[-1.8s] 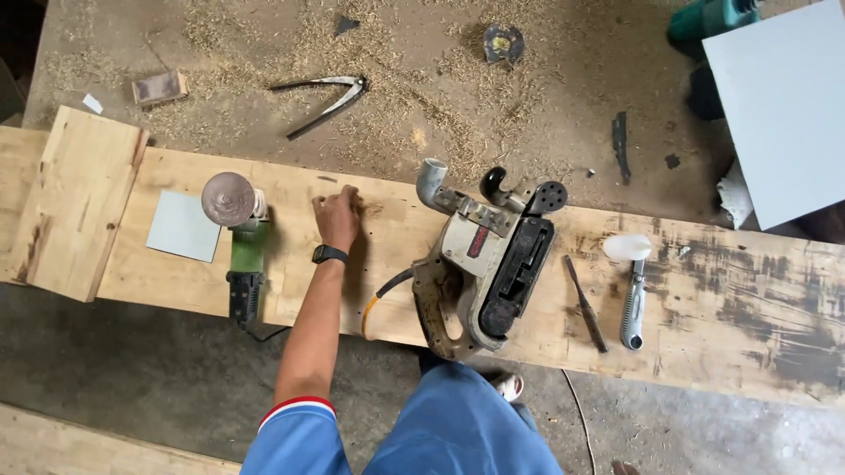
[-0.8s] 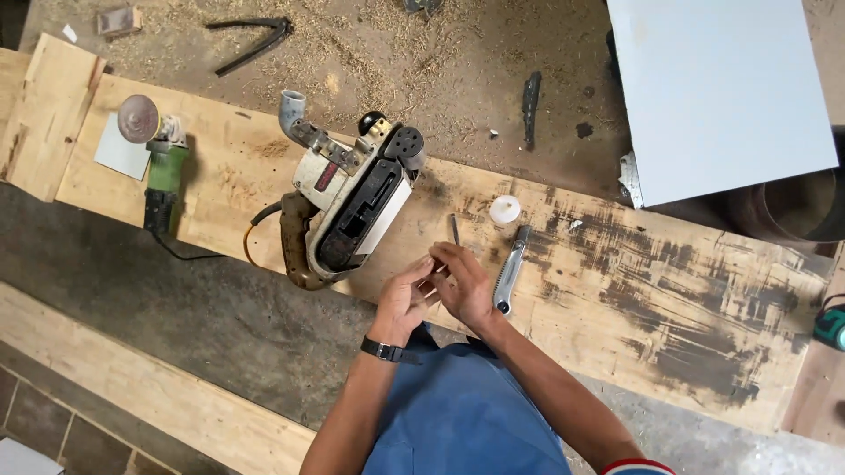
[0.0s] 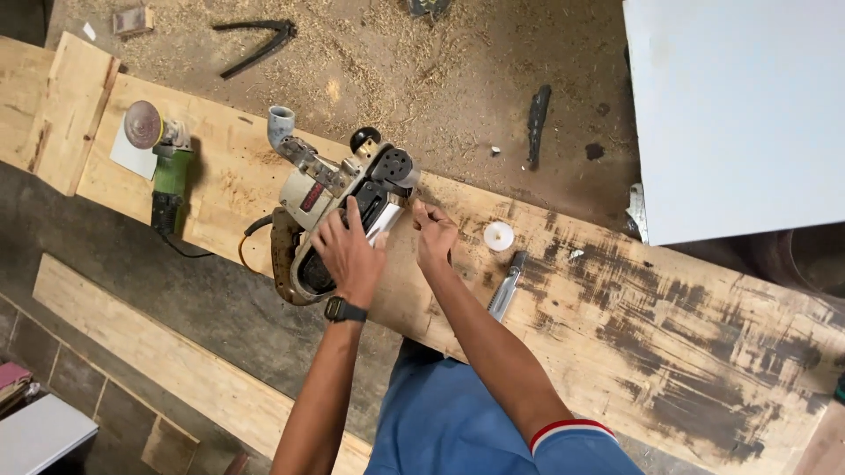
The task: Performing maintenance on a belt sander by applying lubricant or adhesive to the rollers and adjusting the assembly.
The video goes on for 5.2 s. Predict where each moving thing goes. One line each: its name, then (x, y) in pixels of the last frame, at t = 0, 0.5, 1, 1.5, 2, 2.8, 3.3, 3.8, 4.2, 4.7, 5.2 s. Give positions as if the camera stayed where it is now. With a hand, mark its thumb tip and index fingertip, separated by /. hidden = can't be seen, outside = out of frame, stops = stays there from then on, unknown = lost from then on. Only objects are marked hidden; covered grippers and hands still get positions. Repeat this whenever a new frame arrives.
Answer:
belt sander: (341, 211) (336, 210) (329, 197) (304, 201) (307, 200) stops
left hand: (384, 232)/(350, 199) (382, 214)/(343, 192) (343, 208)/(319, 200) (305, 212)/(276, 186) (303, 212)/(275, 186) (312, 217)/(273, 189) (312, 217)/(274, 189) (312, 218)/(274, 191) (311, 215)/(273, 189) (313, 216)/(274, 192) (312, 217)/(255, 175)
right hand: (419, 201)/(411, 208) (398, 194)/(397, 204) (368, 193)/(372, 192) (334, 196)/(332, 192) (330, 211)/(330, 194) (335, 234)/(327, 217) (352, 216)/(345, 191) (341, 225)/(336, 201) (331, 235)/(323, 203) (407, 299)/(399, 292) (487, 251)/(517, 220)

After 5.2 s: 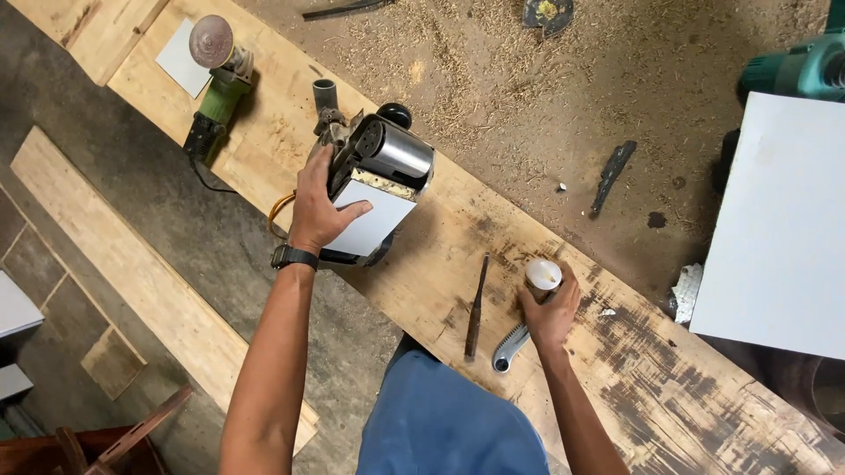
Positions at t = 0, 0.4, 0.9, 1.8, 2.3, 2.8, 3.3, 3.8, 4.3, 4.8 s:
translucent plastic glue bottle: (543, 276) (494, 245) (457, 198) (450, 184) (444, 175) (443, 171) (441, 169) (442, 169) (472, 220) (484, 244)
right hand: (522, 285)/(562, 266) (479, 268)/(503, 236) (456, 206)/(464, 185) (445, 187)/(454, 177) (439, 179)/(450, 167) (437, 177)/(448, 164) (435, 174)/(447, 160) (435, 177)/(446, 161) (462, 244)/(472, 190) (467, 251)/(482, 222)

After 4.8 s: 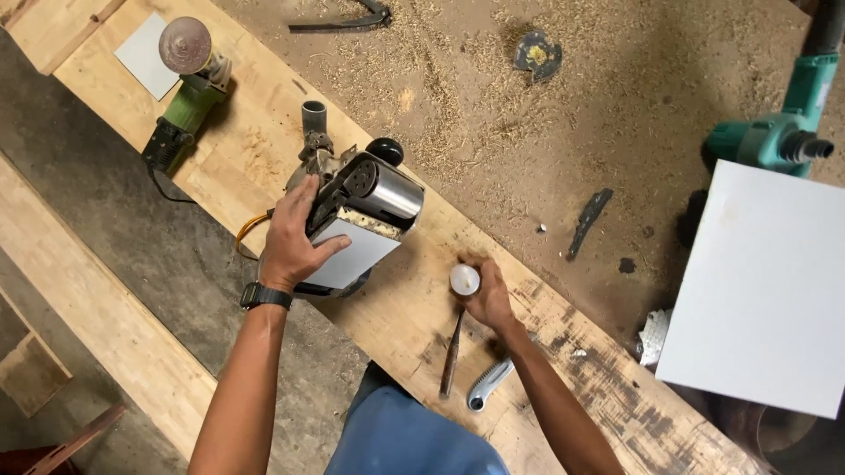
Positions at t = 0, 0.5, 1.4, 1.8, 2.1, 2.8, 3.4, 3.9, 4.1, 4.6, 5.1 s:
right hand: (448, 285)/(464, 257) (421, 127)/(421, 103) (426, 224)/(429, 223) (377, 235)/(376, 234) (372, 247)/(373, 233) (364, 253)/(365, 232) (369, 257)/(372, 231) (366, 267)/(359, 243) (366, 310)/(355, 286) (506, 324)/(512, 318) (445, 294)/(467, 266)

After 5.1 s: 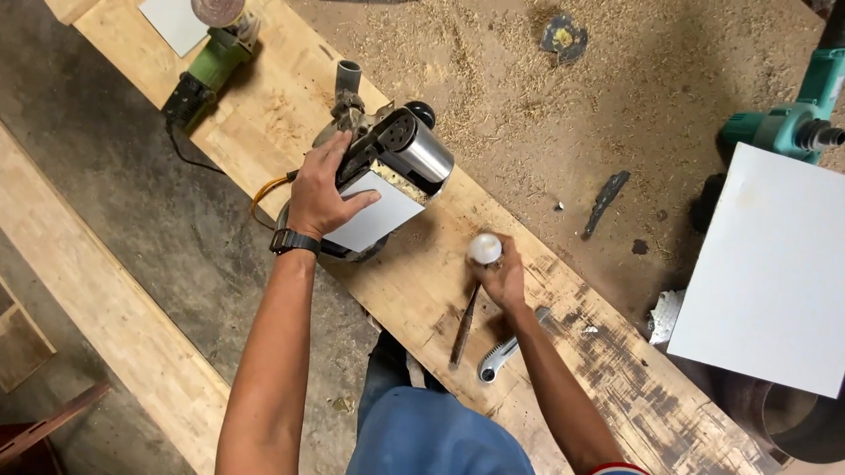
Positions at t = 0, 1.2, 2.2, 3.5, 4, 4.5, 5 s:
translucent plastic glue bottle: (485, 249) (468, 201) (462, 184) (514, 277) stops
left hand: (381, 196)/(348, 132) (382, 195)/(350, 133) (382, 195)/(350, 132) (378, 197)/(346, 132) (377, 202)/(337, 120) (368, 189)/(321, 131) (353, 213)/(338, 155)
right hand: (465, 264)/(488, 237) (467, 218)/(467, 194) (460, 204)/(461, 176) (525, 292)/(563, 262) (387, 209)/(404, 187) (426, 205)/(421, 196) (363, 206)/(391, 167)

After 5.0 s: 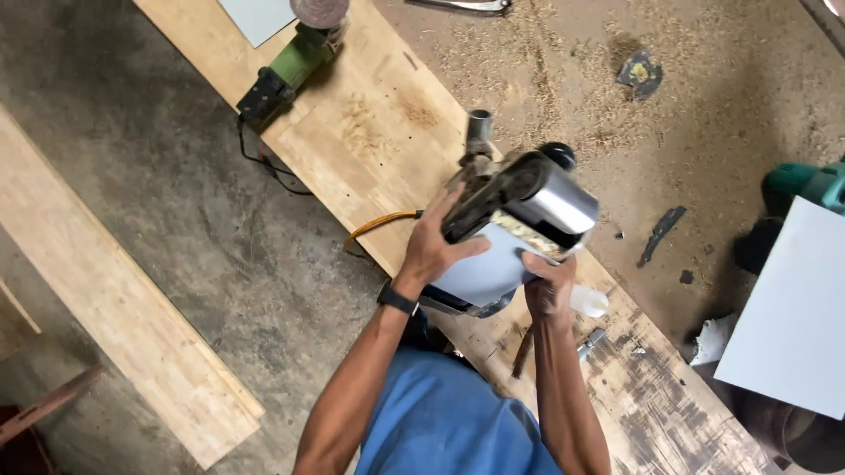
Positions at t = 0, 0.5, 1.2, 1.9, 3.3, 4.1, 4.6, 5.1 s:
belt sander: (508, 227) (454, 244) (439, 305) (493, 288) (467, 305) (466, 293) stops
left hand: (490, 252)/(461, 186) (409, 298)/(394, 231) (425, 339)/(388, 278) (377, 180)/(380, 161) (427, 319)/(431, 322) (402, 340)/(434, 332) (419, 349)/(436, 340) (442, 363)/(477, 358)
right hand: (513, 251)/(535, 212) (457, 298)/(499, 223) (442, 364)/(495, 298) (563, 365)/(566, 315) (457, 355)/(522, 296) (456, 338)/(518, 279) (453, 336)/(514, 278) (466, 331)/(521, 281)

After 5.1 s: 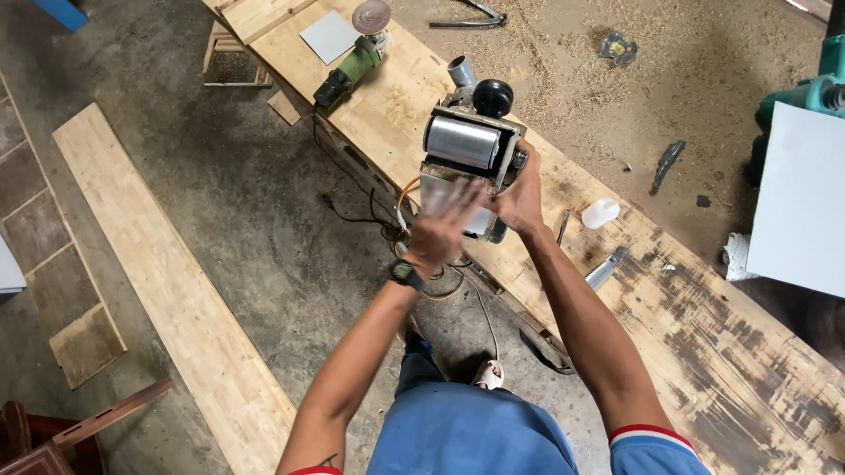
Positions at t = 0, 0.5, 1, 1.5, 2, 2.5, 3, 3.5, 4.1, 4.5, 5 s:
translucent plastic glue bottle: (601, 212) (601, 212) (601, 212) (601, 212) (601, 212) (601, 212) (601, 212) (597, 214) (600, 213) (596, 248) (531, 241)
left hand: (456, 210)/(480, 184) (460, 215)/(483, 191) (393, 197)/(385, 169) (459, 189)/(427, 105) (459, 193)/(442, 91) (464, 197)/(449, 112) (453, 200)/(433, 119) (464, 198)/(434, 119) (481, 185)/(438, 120) (515, 191)/(470, 125) (475, 192)/(436, 124)
right hand: (476, 194)/(514, 140) (470, 191)/(509, 139) (469, 201)/(514, 140) (476, 202)/(516, 139) (481, 201)/(517, 138) (487, 203)/(512, 138) (505, 200)/(545, 126) (570, 216)/(629, 209) (581, 206)/(615, 201) (580, 240)/(601, 232) (505, 256)/(537, 227)

